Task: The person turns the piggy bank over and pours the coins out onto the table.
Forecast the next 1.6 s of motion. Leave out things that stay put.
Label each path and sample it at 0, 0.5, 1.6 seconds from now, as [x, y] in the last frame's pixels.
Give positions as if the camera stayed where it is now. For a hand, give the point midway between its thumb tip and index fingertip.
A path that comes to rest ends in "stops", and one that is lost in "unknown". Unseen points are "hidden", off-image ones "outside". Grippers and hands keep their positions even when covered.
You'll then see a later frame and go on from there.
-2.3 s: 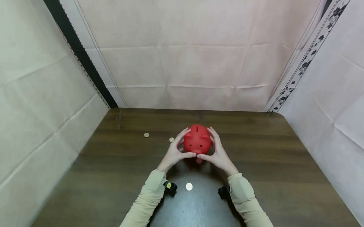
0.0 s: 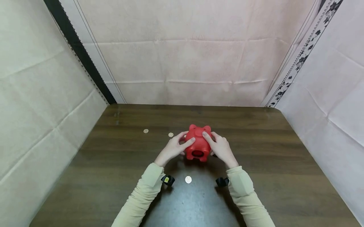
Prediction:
red piggy bank: [198, 143] [197, 134] [205, 130]
left hand: [191, 135] [194, 135] [200, 133]

